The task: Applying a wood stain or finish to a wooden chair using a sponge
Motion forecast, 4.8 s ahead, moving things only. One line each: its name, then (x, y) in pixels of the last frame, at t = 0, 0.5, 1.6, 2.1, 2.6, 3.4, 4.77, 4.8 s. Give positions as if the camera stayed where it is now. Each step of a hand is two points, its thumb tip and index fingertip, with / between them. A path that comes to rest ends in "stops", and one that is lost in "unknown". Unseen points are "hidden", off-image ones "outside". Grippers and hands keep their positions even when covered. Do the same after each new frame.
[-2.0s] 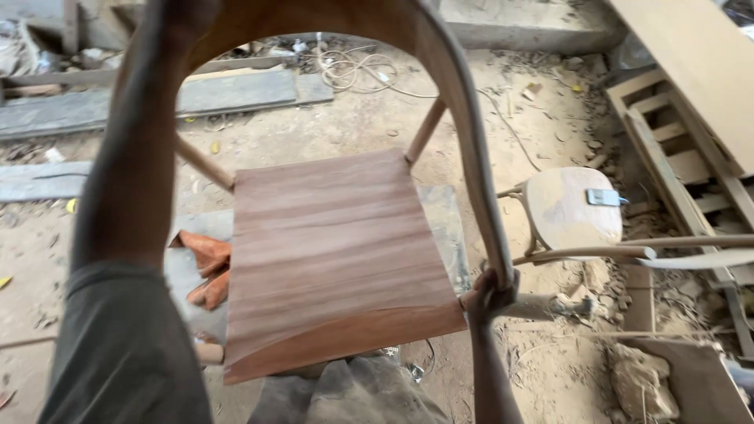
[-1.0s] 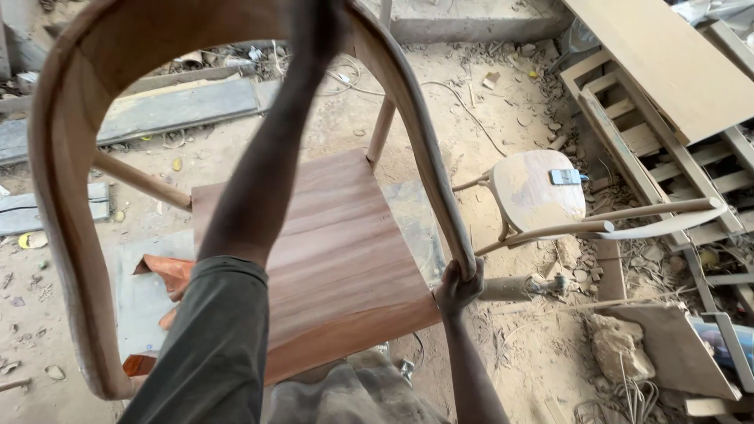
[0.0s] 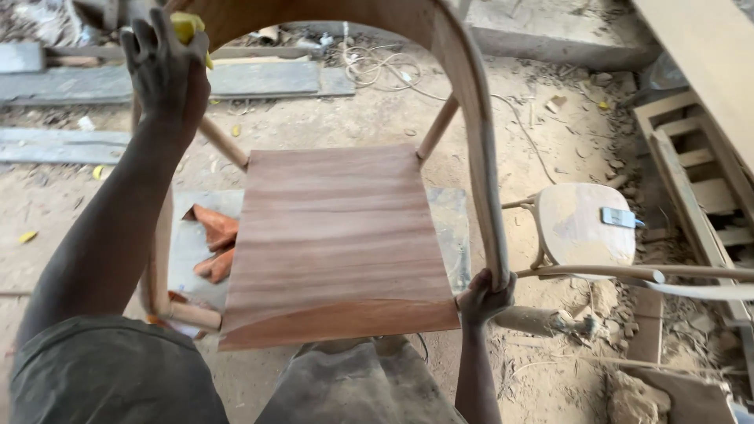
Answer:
wooden armchair with curved backrest: (336, 218) (343, 211) (367, 222) (399, 229) (401, 226) (401, 218) (265, 220) (265, 220)
yellow sponge: (188, 32) (166, 242) (187, 297) (190, 299) (202, 306) (181, 307) (225, 325) (226, 325)
left hand: (196, 31)/(169, 27) (182, 254)/(163, 235) (188, 309)/(173, 298) (189, 305)/(189, 295) (204, 315)/(201, 304) (186, 317)/(167, 301) (246, 332)/(250, 321) (234, 329)/(249, 322)
right hand: (490, 269)/(487, 280) (503, 278)/(506, 278) (523, 307)/(526, 305) (535, 327)/(530, 315) (553, 322)/(544, 317) (546, 314)/(558, 317) (213, 358)/(231, 304) (219, 356)/(237, 304)

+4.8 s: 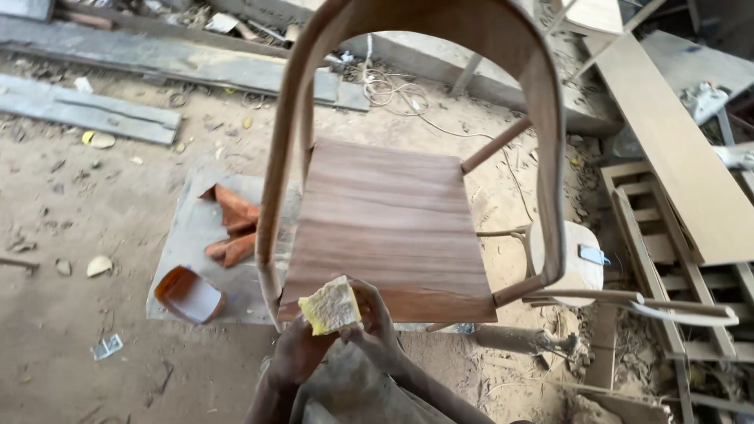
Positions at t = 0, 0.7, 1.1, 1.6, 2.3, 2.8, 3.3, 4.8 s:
wooden armchair with curved backrest: (391, 206) (416, 207) (422, 210) (422, 210) (422, 210) (412, 196) (398, 187) (396, 170)
yellow sponge: (330, 306) (354, 237) (322, 214) (328, 266) (326, 206) (319, 135) (360, 31) (300, 86)
left hand: (327, 313)/(341, 307) (260, 287)/(287, 295) (231, 292)/(253, 294) (243, 282)/(261, 284) (258, 288)/(275, 284) (266, 295)/(280, 285) (263, 291)/(282, 288) (264, 287)/(282, 287)
right hand: (342, 331)/(348, 285) (366, 255)/(366, 222) (326, 231)/(330, 198) (329, 282)/(336, 248) (321, 222)/(334, 195) (313, 152)/(332, 130) (348, 43)/(373, 32) (295, 95)/(310, 71)

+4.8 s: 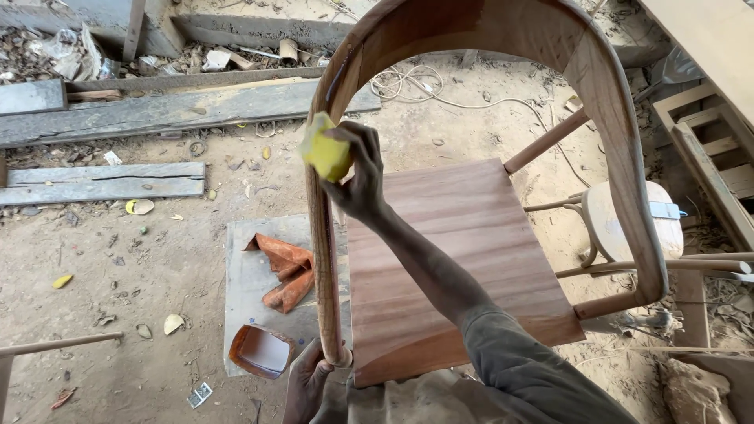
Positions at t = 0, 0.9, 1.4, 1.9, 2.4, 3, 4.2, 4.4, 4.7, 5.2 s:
wooden armchair with curved backrest: (454, 230) (451, 232) (462, 237) (460, 231) (444, 232) (450, 243) (462, 266) (473, 271) (476, 271) (470, 269)
yellow sponge: (325, 150) (584, 36) (410, 40) (359, 90) (511, 39) (322, 124) (368, 350) (371, 352) (368, 351) (352, 388)
left hand: (327, 362)/(342, 347) (328, 354)/(341, 338) (338, 354)/(351, 338) (331, 359)/(346, 340) (327, 356)/(339, 340) (334, 363)/(350, 341) (339, 358)/(342, 337) (344, 356)/(348, 340) (348, 345)/(353, 336) (351, 338)/(354, 332)
right hand: (322, 161)/(333, 130) (564, 49)/(604, 24) (395, 54)/(421, 35) (352, 100)/(367, 83) (494, 48)/(524, 36) (323, 144)/(327, 111) (361, 370)/(356, 328) (367, 368)/(362, 328) (374, 381)/(363, 338) (344, 406)/(346, 374)

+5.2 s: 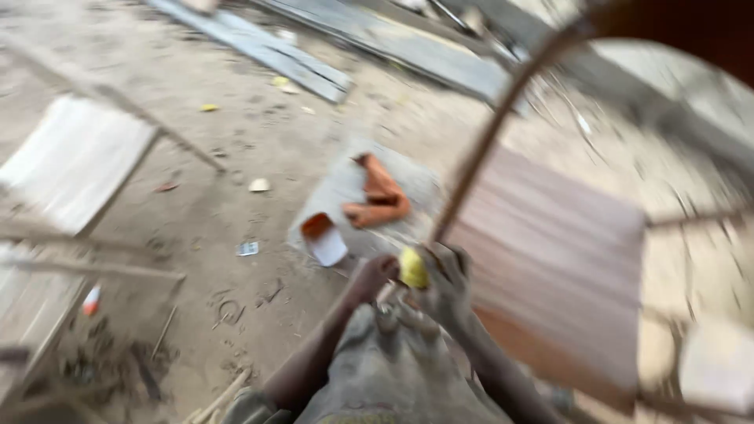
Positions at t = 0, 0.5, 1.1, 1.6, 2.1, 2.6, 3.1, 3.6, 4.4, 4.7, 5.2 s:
wooden armchair with curved backrest: (548, 253) (489, 206) (529, 219) (557, 248) (528, 238) (538, 236) (544, 246) (545, 250) (543, 242) (529, 237) (512, 222)
yellow sponge: (412, 267) (371, 290) (442, 248) (543, 95) (665, 2) (450, 191) (586, 17) (426, 269) (467, 178) (552, 16) outside
left hand: (394, 265)/(397, 263) (375, 275)/(381, 274) (397, 287)/(389, 280) (401, 292)/(395, 285) (399, 298)/(397, 282) (402, 303)/(399, 284) (403, 303)/(397, 290) (402, 298)/(404, 280) (405, 296)/(402, 279) (399, 297)/(397, 280) (392, 294)/(386, 277)
right hand: (398, 278)/(414, 254) (368, 303)/(368, 269) (437, 254)/(452, 236) (528, 104)/(556, 93) (641, 9)/outside (451, 206)/(467, 183) (566, 40)/(595, 19) (414, 279)/(430, 255) (461, 194)/(476, 156) (533, 39)/outside outside

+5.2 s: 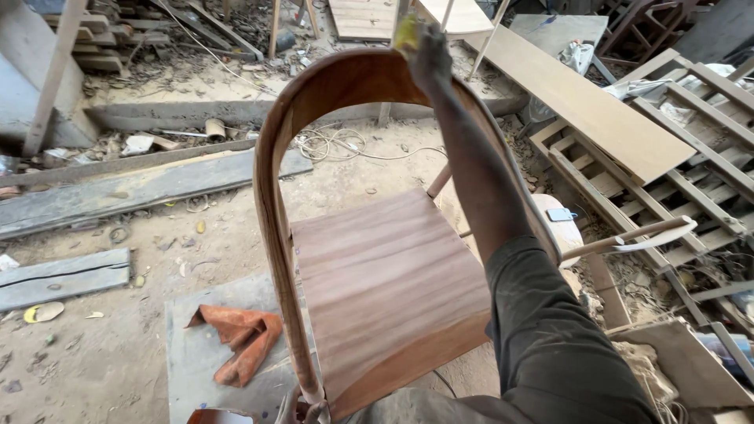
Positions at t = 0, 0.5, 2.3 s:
yellow sponge: (406, 34) (504, 137) (481, 110)
right hand: (401, 44)/(418, 21) (516, 152)/(513, 126) (488, 105)/(488, 101)

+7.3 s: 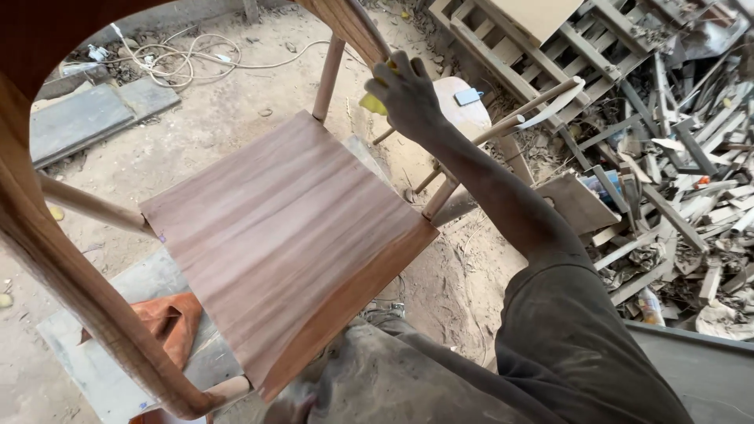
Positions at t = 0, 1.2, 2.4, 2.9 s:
wooden armchair with curved backrest: hidden (261, 227) (261, 231) (273, 241)
yellow sponge: (375, 98) (395, 154) (386, 131) (270, 11)
right hand: (387, 103)/(377, 85) (384, 224)/(392, 228) (390, 227)/(397, 227) (392, 229)/(400, 232)

